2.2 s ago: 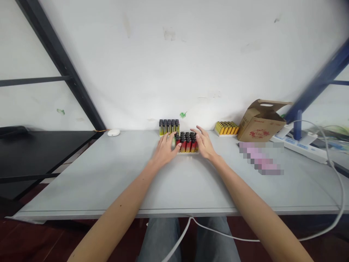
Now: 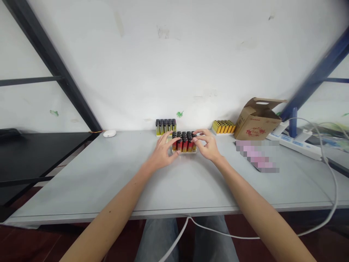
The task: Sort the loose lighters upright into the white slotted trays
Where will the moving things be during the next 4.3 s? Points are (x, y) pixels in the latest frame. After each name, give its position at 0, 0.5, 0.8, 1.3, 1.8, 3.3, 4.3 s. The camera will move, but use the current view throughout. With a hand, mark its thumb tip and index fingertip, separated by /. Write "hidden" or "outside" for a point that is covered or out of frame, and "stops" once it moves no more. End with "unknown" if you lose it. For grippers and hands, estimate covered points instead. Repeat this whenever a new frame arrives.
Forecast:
white tray of red lighters: (184, 143) (184, 142) (184, 143) (185, 143) (186, 140) (186, 126) (186, 126)
white tray of grey-yellow lighters: (166, 127) (166, 127) (166, 127) (166, 127) (166, 127) (166, 127) (171, 139)
left hand: (178, 151)/(180, 139) (178, 151)/(181, 140) (178, 150)/(179, 137) (178, 150)/(172, 132) (174, 149)/(170, 140) (172, 132)/(169, 122) (175, 145)/(176, 135)
right hand: (194, 138)/(190, 142) (194, 137)/(190, 136) (193, 137)/(188, 136) (189, 145)/(195, 126) (189, 148)/(193, 130) (193, 139)/(193, 136) (174, 151)/(180, 131)

